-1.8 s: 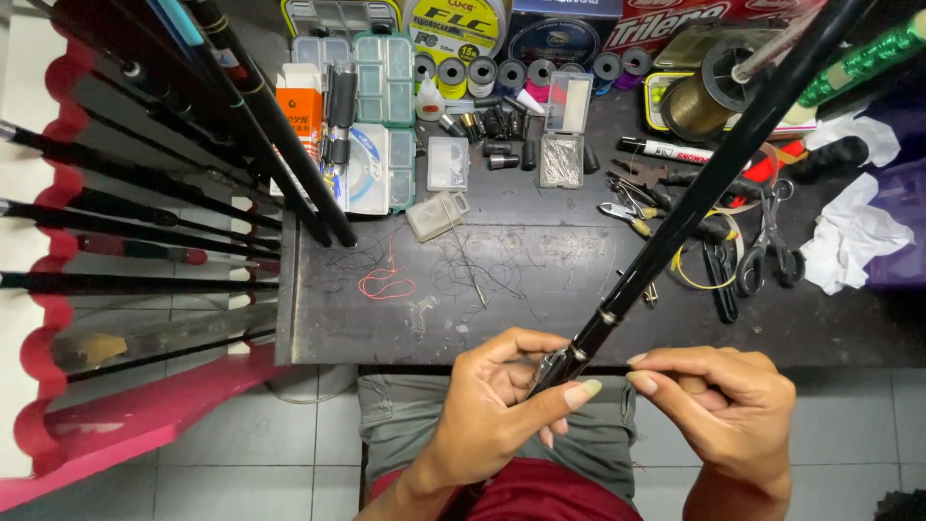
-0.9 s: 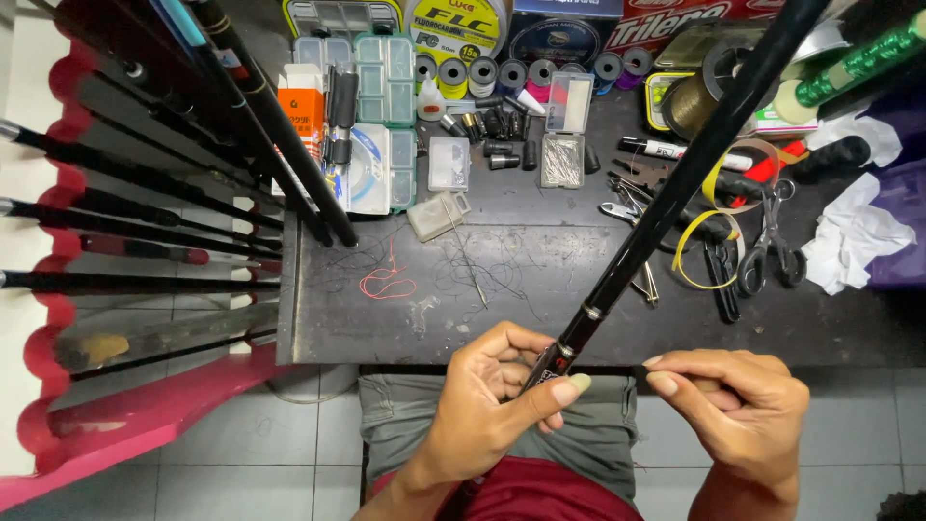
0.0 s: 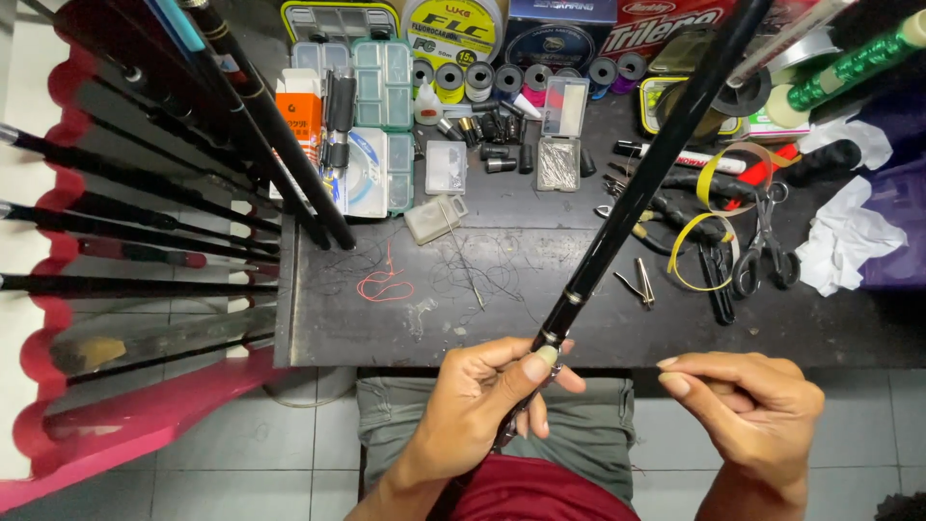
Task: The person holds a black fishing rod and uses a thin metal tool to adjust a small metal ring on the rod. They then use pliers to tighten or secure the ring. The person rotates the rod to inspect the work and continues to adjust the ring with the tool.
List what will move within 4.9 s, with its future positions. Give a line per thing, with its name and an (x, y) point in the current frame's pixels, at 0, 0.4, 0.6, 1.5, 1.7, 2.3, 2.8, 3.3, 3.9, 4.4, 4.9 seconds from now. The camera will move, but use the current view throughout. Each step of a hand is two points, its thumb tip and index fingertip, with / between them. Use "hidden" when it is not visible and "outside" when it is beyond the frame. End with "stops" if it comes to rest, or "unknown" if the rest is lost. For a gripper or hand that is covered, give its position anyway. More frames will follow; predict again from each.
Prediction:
black fishing rod with metal reel seat: (609, 243) (606, 242) (611, 242) (595, 242) (607, 242) (630, 242) (623, 242) (642, 244) (647, 246) (638, 240) (590, 241)
short piece of thin fishing line: (651, 366) (652, 365) (653, 365) (660, 377) (647, 368) (635, 368) (641, 371) (630, 368) (615, 363) (605, 353) (574, 353)
left hand: (546, 359)/(574, 353) (573, 392)/(542, 359) (564, 384)/(550, 368) (571, 382)/(529, 348) (567, 390)/(539, 356) (558, 384)/(562, 358) (561, 381)/(538, 353) (570, 391)/(564, 341) (579, 384)/(581, 348) (593, 357)/(588, 356) (562, 347)/(546, 369)
right hand: (665, 375)/(673, 360) (668, 372)/(676, 358) (669, 373)/(675, 362) (670, 381)/(684, 369) (659, 377)/(669, 362) (646, 376)/(658, 362) (650, 380)/(664, 365) (642, 376)/(652, 363) (628, 370)/(636, 356) (620, 364)/(623, 350) (589, 364)/(591, 359)

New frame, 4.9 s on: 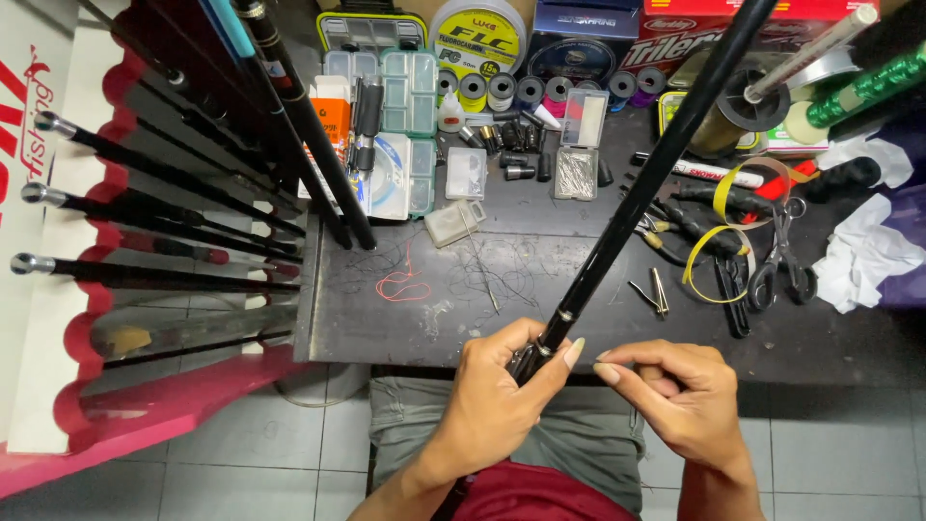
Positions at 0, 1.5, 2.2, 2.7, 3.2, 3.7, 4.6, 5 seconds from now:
black fishing rod with metal reel seat: (608, 246) (454, 198) (467, 197) (501, 205) (549, 220) (551, 223) (514, 221) (460, 222)
thin metal needle tool: (485, 275) (490, 205) (496, 200) (525, 232) (565, 367) (560, 367) (579, 307) (513, 233)
short piece of thin fishing line: (587, 359) (616, 273) stops
left hand: (577, 348)/(561, 369) (451, 322)/(448, 340) (461, 323)/(457, 339) (487, 318)/(479, 337) (521, 335)/(514, 347) (525, 336)/(515, 350) (498, 331)/(488, 353) (462, 324)/(461, 341)
right hand: (603, 367)/(605, 362) (493, 206)/(500, 213) (497, 203)/(504, 204) (537, 240)/(537, 247) (580, 374)/(589, 366) (576, 372)/(584, 365) (595, 315)/(597, 319) (516, 233)/(518, 237)

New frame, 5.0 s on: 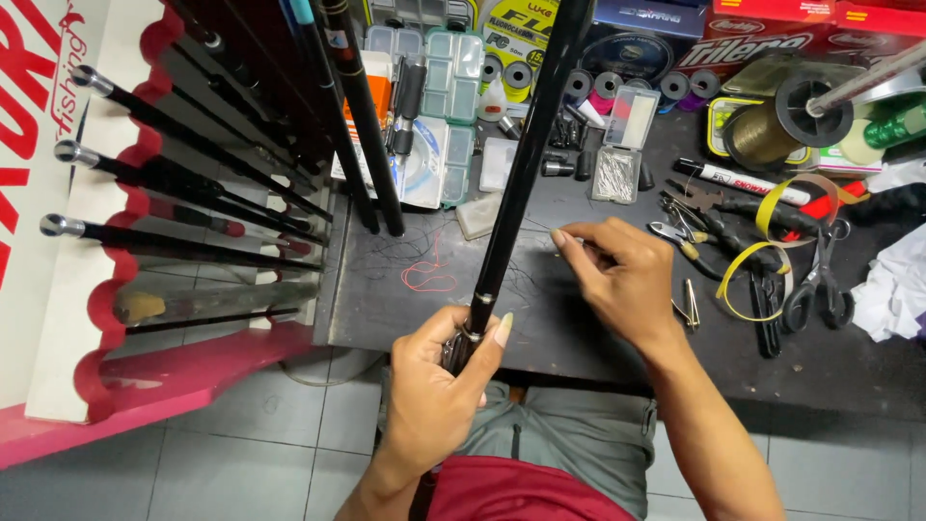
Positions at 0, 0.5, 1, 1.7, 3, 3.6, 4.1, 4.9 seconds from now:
black fishing rod with metal reel seat: (509, 220) (509, 217) (541, 219) (585, 231) (570, 236) (502, 235) (506, 232) (605, 241)
thin metal needle tool: (557, 234) (542, 200) (563, 218) (601, 383) (632, 328) (552, 199) (544, 199) (664, 370)
left hand: (505, 327)/(499, 343) (502, 322)/(497, 338) (523, 323)/(513, 344) (555, 342)/(543, 359) (544, 345)/(525, 370) (501, 343)/(495, 355) (502, 340)/(497, 353) (556, 346)/(545, 351)
right hand: (560, 235)/(562, 239) (545, 200)/(546, 201) (567, 221)/(568, 228) (624, 392)/(629, 385) (655, 340)/(651, 339) (556, 200)/(559, 205) (548, 201)/(548, 206) (683, 382)/(690, 379)

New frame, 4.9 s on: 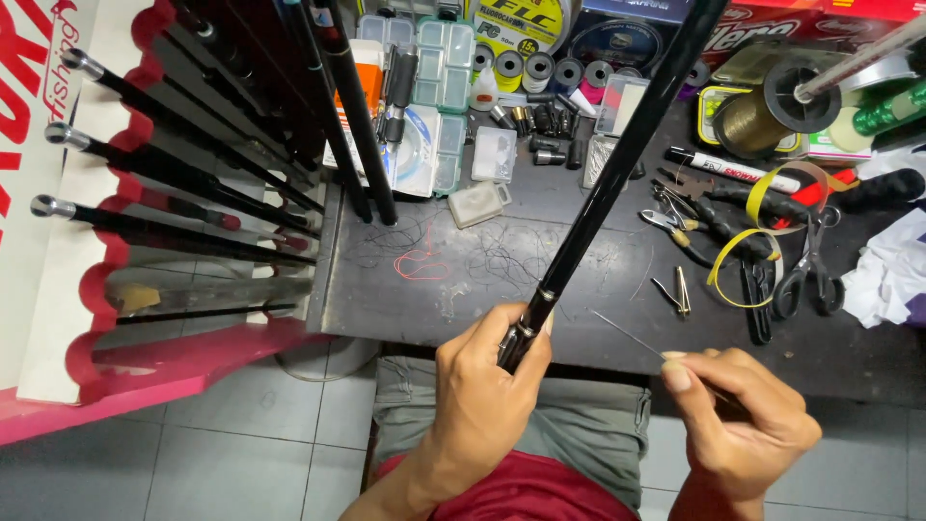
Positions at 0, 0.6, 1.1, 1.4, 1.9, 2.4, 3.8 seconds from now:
black fishing rod with metal reel seat: (590, 220) (592, 218) (588, 215) (593, 218) (600, 221) (611, 225) (612, 219)
thin metal needle tool: (651, 349) (640, 372) (636, 374) (635, 375) (626, 374) (620, 367) (539, 186)
left hand: (543, 324)/(533, 330) (546, 323)/(535, 328) (557, 336)/(531, 292) (533, 357)/(516, 270) (546, 351)/(508, 291) (548, 344)/(518, 306) (549, 351)/(514, 305)
right hand: (670, 359)/(677, 357) (658, 382)/(665, 375) (656, 383)/(661, 378) (653, 385)/(660, 378) (643, 384)/(654, 379) (635, 375)/(647, 370) (540, 190)/(542, 198)

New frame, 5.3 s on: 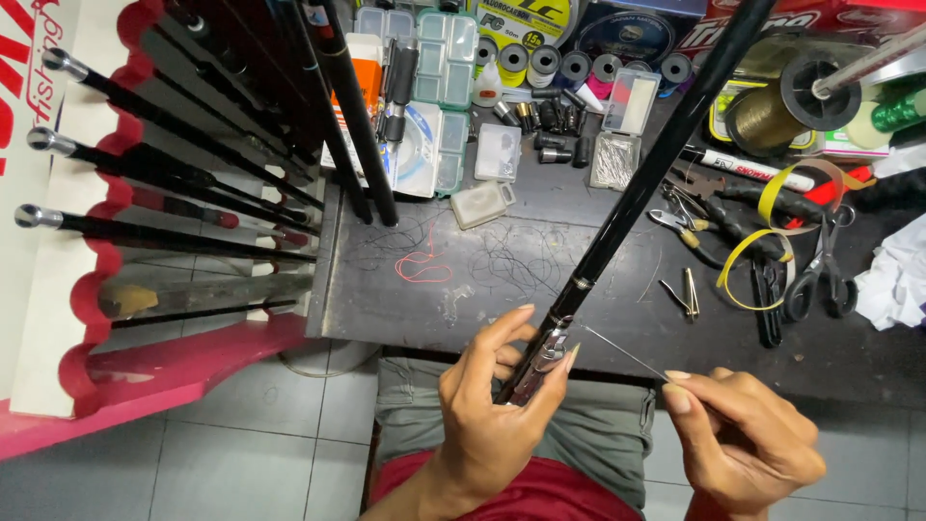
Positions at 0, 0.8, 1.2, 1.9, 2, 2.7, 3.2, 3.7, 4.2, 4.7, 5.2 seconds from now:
black fishing rod with metal reel seat: (616, 229) (635, 236) (625, 233) (624, 233) (625, 233) (622, 231) (600, 226) (592, 222) (594, 221) (590, 222) (627, 229)
thin metal needle tool: (653, 370) (646, 385) (641, 386) (640, 383) (639, 384) (659, 324) (683, 344) (721, 369) (727, 358) (690, 302) (566, 209)
left hand: (568, 356)/(528, 311) (583, 396)/(578, 376) (584, 390)/(573, 374) (585, 387)/(572, 370) (586, 387)/(573, 370) (578, 376)/(555, 301) (566, 361)/(525, 287) (565, 349)/(530, 301) (553, 342)/(530, 315) (545, 345)/(518, 315) (563, 356)/(532, 323)
right hand: (673, 381)/(680, 372) (672, 396)/(678, 391) (665, 397)/(674, 392) (663, 394)/(672, 389) (663, 392)/(671, 388) (650, 353)/(635, 359) (682, 353)/(665, 361) (714, 388)/(696, 390) (727, 366)/(710, 371) (693, 314)/(680, 324) (581, 219)/(583, 227)

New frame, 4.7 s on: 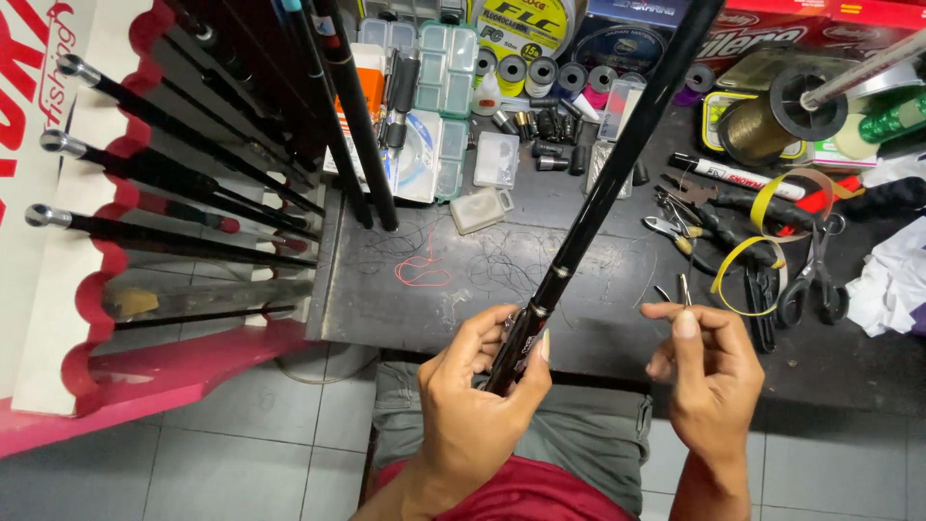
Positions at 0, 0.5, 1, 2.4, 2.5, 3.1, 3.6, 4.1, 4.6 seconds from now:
black fishing rod with metal reel seat: (586, 224) (622, 232) (603, 222) (605, 225) (607, 225) (606, 228) (615, 231) (615, 223) (605, 225)
thin metal needle tool: (684, 304) (563, 213) (537, 189) (633, 359) (631, 361) (661, 341) (544, 203) (532, 195) (585, 224)
left hand: (542, 345)/(516, 315) (560, 356)/(530, 324) (544, 351)/(525, 320) (564, 351)/(531, 328) (564, 352)/(532, 329) (560, 354)/(530, 333) (559, 362)/(532, 340) (558, 361)/(528, 338) (552, 353)/(525, 333)
right hand: (687, 316)/(674, 326) (578, 223)/(580, 231) (540, 191)/(540, 194) (654, 367)/(660, 364) (651, 366)/(659, 363) (677, 345)/(675, 343) (554, 208)/(555, 214) (537, 199)/(538, 205) (604, 238)/(603, 244)

